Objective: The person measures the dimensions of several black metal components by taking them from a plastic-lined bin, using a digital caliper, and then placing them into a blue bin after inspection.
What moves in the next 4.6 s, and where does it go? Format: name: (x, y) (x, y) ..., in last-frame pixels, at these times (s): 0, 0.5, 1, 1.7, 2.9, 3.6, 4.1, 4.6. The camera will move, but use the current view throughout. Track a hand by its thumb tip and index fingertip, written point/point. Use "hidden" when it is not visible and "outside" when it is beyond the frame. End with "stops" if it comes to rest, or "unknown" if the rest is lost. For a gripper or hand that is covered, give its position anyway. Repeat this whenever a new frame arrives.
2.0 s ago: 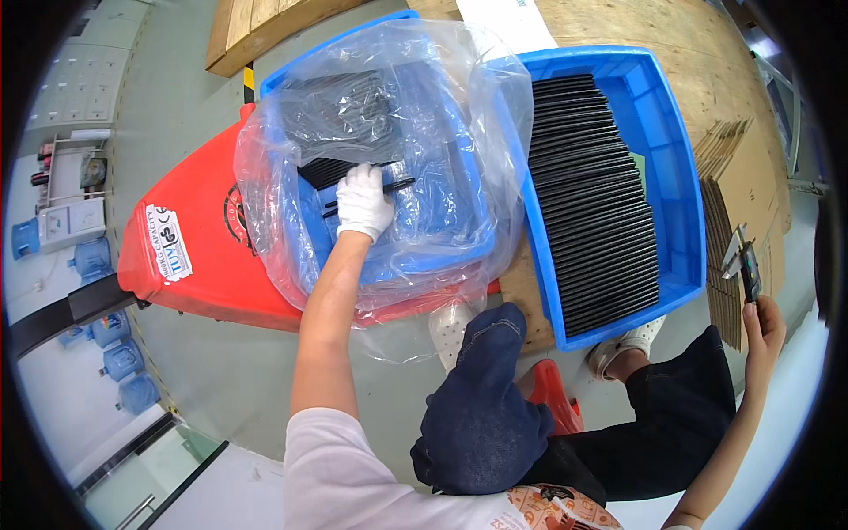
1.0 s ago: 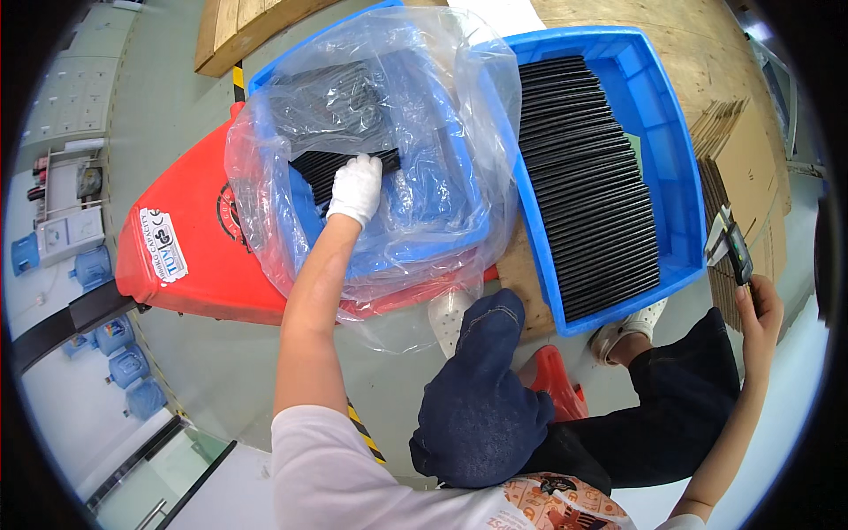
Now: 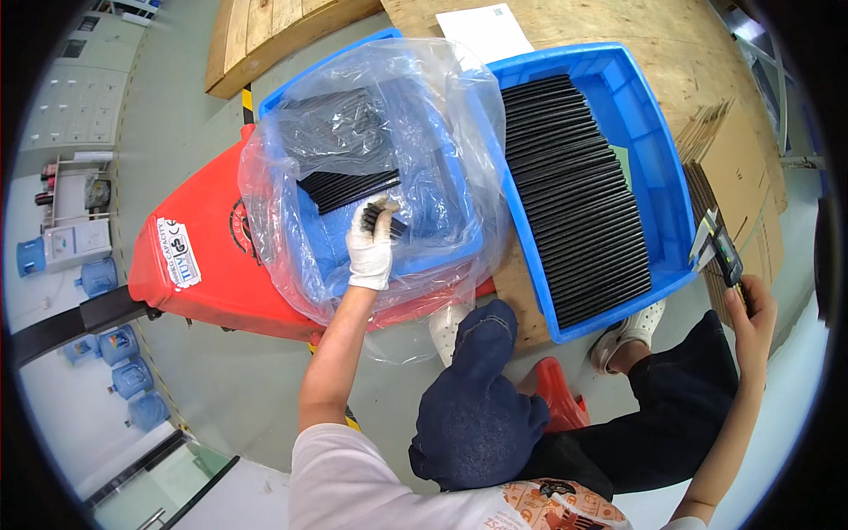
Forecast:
digital caliper: (726, 257) (738, 290) (732, 373) (729, 346) (718, 357) (703, 370) (693, 376) (697, 377)
bunch of black metal rods: (382, 223) (372, 242) (630, 423) (616, 406) (610, 407) (609, 423) (607, 431) (609, 435)
left hand: (386, 212)/(385, 199) (363, 225)/(371, 201) (634, 423)/(651, 401) (632, 405)/(652, 396) (612, 404)/(643, 394) (614, 424)/(631, 418) (605, 429)/(641, 425) (607, 439)/(629, 432)
right hand: (731, 292)/(735, 285) (729, 330)/(754, 304) (720, 402)/(748, 385) (714, 391)/(742, 356) (707, 396)/(734, 369) (697, 406)/(725, 378) (689, 414)/(721, 384) (693, 412)/(721, 382)

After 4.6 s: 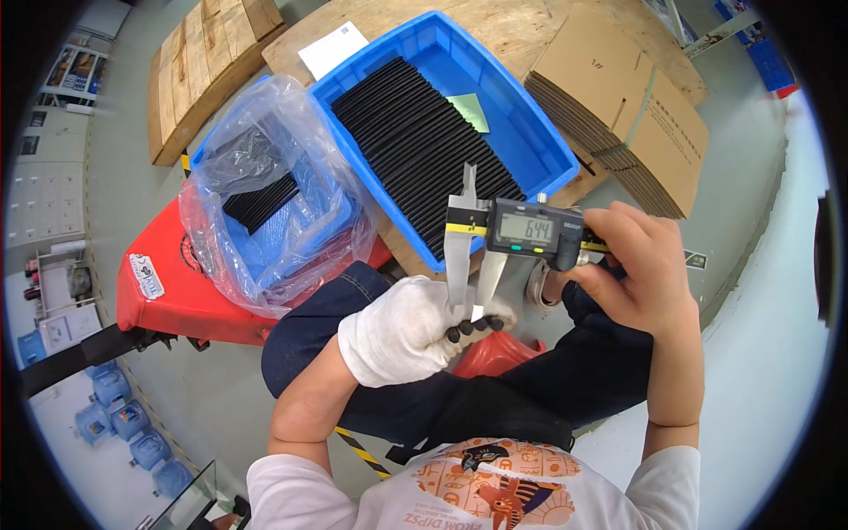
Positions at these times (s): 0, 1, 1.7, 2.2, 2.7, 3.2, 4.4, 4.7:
digital caliper: (541, 233) (528, 253) (529, 260) (520, 265) (518, 261) (587, 130) (481, 203) (527, 151)
bunch of black metal rods: (473, 327) (473, 341) (486, 342) (482, 340) (481, 335) (412, 177) (433, 320) (415, 248)
left hand: (474, 333)/(497, 320) (469, 346)/(507, 328) (453, 352)/(504, 334) (464, 341)/(502, 331) (470, 337)/(499, 325) (345, 156)/(356, 152) (486, 302)/(503, 284) (436, 265)/(444, 238)
right hand: (566, 276)/(585, 230) (555, 291)/(587, 251) (557, 290)/(580, 246) (547, 295)/(579, 256) (550, 292)/(582, 255) (552, 181)/(557, 151) (470, 260)/(462, 235) (555, 207)/(557, 165)

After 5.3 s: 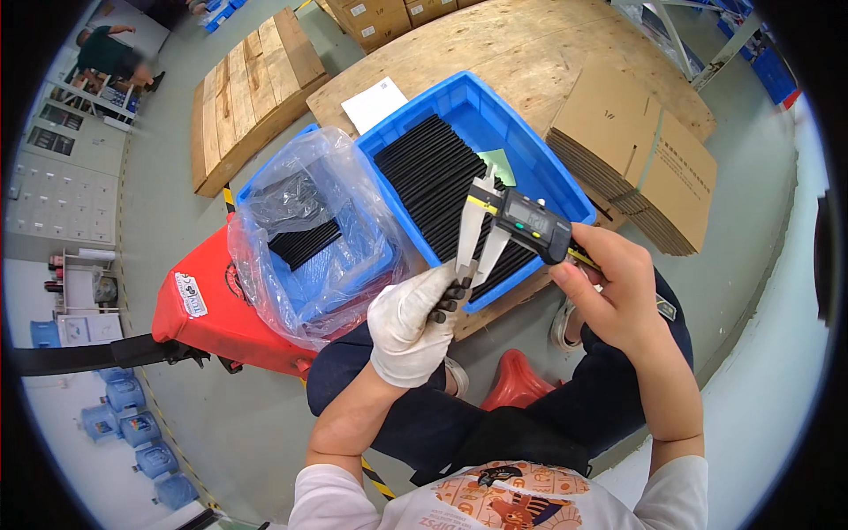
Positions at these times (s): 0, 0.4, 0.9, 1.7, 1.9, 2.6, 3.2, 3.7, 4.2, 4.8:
digital caliper: (537, 228) (529, 234) (528, 242) (528, 247) (536, 240) (541, 253) (538, 254) (533, 256) (613, 148) (660, 150)
bunch of black metal rods: (450, 299) (444, 306) (439, 318) (439, 318) (440, 308) (449, 310) (453, 298) (448, 309) (391, 255) (445, 181)
left hand: (450, 299)/(455, 265) (454, 290)/(448, 266) (448, 292)/(441, 269) (434, 306)/(438, 259) (439, 299)/(439, 255) (445, 304)/(446, 256) (446, 302)/(454, 253) (462, 301)/(460, 259) (380, 213)/(372, 202) (458, 191)/(458, 183)
right hand: (555, 272)/(567, 240) (547, 281)/(566, 253) (549, 287)/(571, 255) (545, 289)/(574, 264) (550, 285)/(573, 255) (546, 289)/(587, 267) (550, 290)/(575, 257) (541, 303)/(588, 278) (615, 209)/(635, 182) (668, 208)/(677, 196)

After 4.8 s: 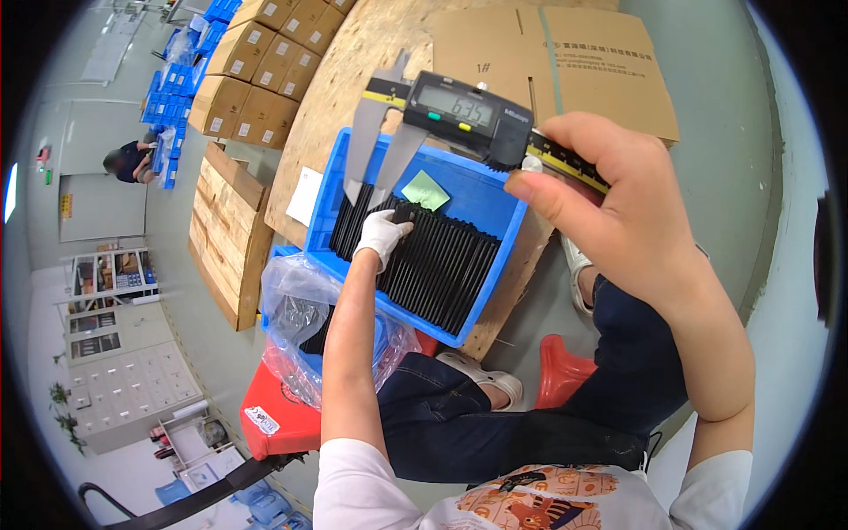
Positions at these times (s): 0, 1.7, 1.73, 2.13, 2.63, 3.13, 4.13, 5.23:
digital caliper: (474, 122) (534, 102) (535, 100) (529, 97) (505, 121) (493, 145) (485, 166) (413, 255)
bunch of black metal rods: hidden hidden hidden (348, 330) (351, 333) (354, 337) (352, 338) (309, 351)
left hand: (412, 228)/(410, 219) (399, 262)/(398, 253) (383, 278)/(382, 272) (361, 331)/(352, 320) (360, 327)/(348, 317) (362, 331)/(353, 321) (348, 332)/(343, 329) (296, 350)/(292, 342)
right hand: (529, 187)/(546, 151) (560, 160)/(563, 131) (564, 153)/(567, 125) (556, 128)/(564, 110) (531, 149)/(537, 126) (515, 171)/(521, 145) (511, 192)/(515, 165) (448, 278)/(464, 245)

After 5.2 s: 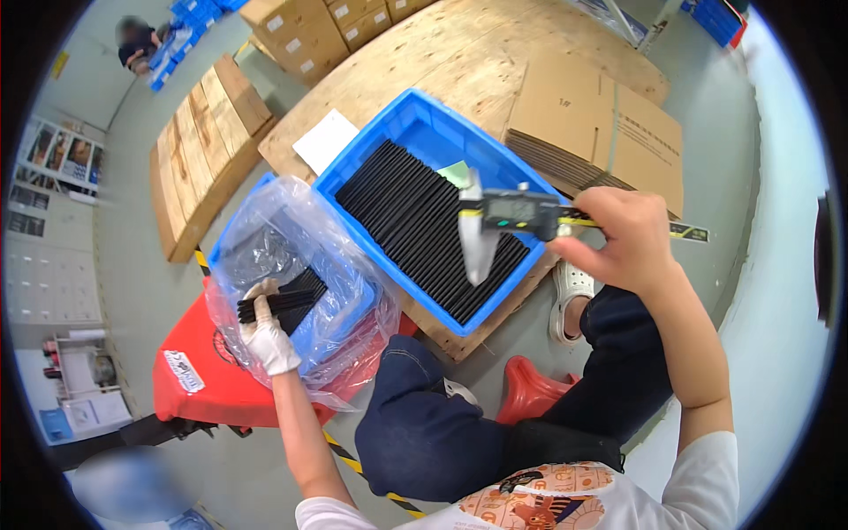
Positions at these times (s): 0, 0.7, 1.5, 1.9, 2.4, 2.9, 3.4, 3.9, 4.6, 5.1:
digital caliper: (525, 213) (549, 257) (534, 237) (532, 246) (547, 228) (547, 264) (546, 280) (541, 285) (538, 315) (539, 304)
bunch of black metal rods: (276, 303) (420, 316) (452, 323) (451, 336) (447, 317) (496, 359) (498, 369) (494, 376) (510, 414) (504, 414)
left hand: (261, 297)/(257, 286) (421, 304)/(419, 282) (464, 314)/(458, 288) (463, 322)/(455, 291) (465, 312)/(467, 289) (512, 369)/(522, 356) (511, 379)/(516, 368) (509, 389)/(521, 375) (520, 432)/(538, 422) (517, 435)/(536, 426)
right hand: (554, 244)/(582, 218) (573, 292)/(597, 242) (557, 280)/(571, 244) (556, 288)/(583, 259) (572, 278)/(582, 241) (577, 299)/(585, 267) (574, 308)/(590, 280) (579, 313)/(588, 280) (570, 339)/(586, 299) (571, 337)/(577, 299)

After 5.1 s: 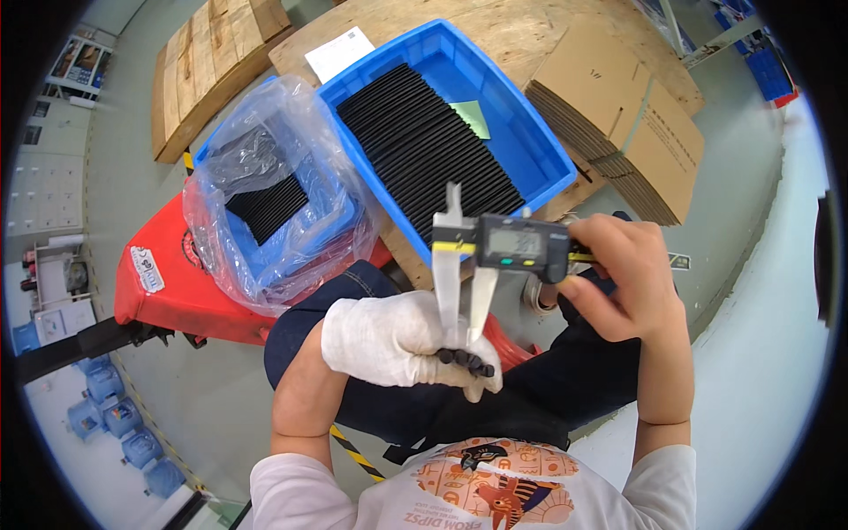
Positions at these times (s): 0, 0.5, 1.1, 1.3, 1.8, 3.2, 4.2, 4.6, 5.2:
digital caliper: (527, 246) (525, 250) (521, 258) (512, 256) (572, 151) (462, 189) (536, 192) (533, 205) (539, 197)
bunch of black metal rods: (465, 360) (479, 348) (480, 356) (470, 352) (433, 229) (444, 299) (427, 268) (425, 285) (440, 279)
left hand: (475, 387)/(497, 383) (480, 377)/(496, 365) (482, 379)/(497, 368) (479, 378)/(495, 363) (400, 189)/(413, 182) (458, 299)/(482, 263) (450, 286)/(465, 264) (450, 301)/(463, 286) (460, 296)/(473, 277)
right hand: (555, 292)/(569, 252) (550, 289)/(568, 250) (549, 292)/(579, 261) (544, 288)/(575, 256) (557, 205)/(563, 189) (458, 242)/(464, 225) (561, 238)/(574, 213) (559, 248)/(589, 233) (568, 245)/(585, 215)

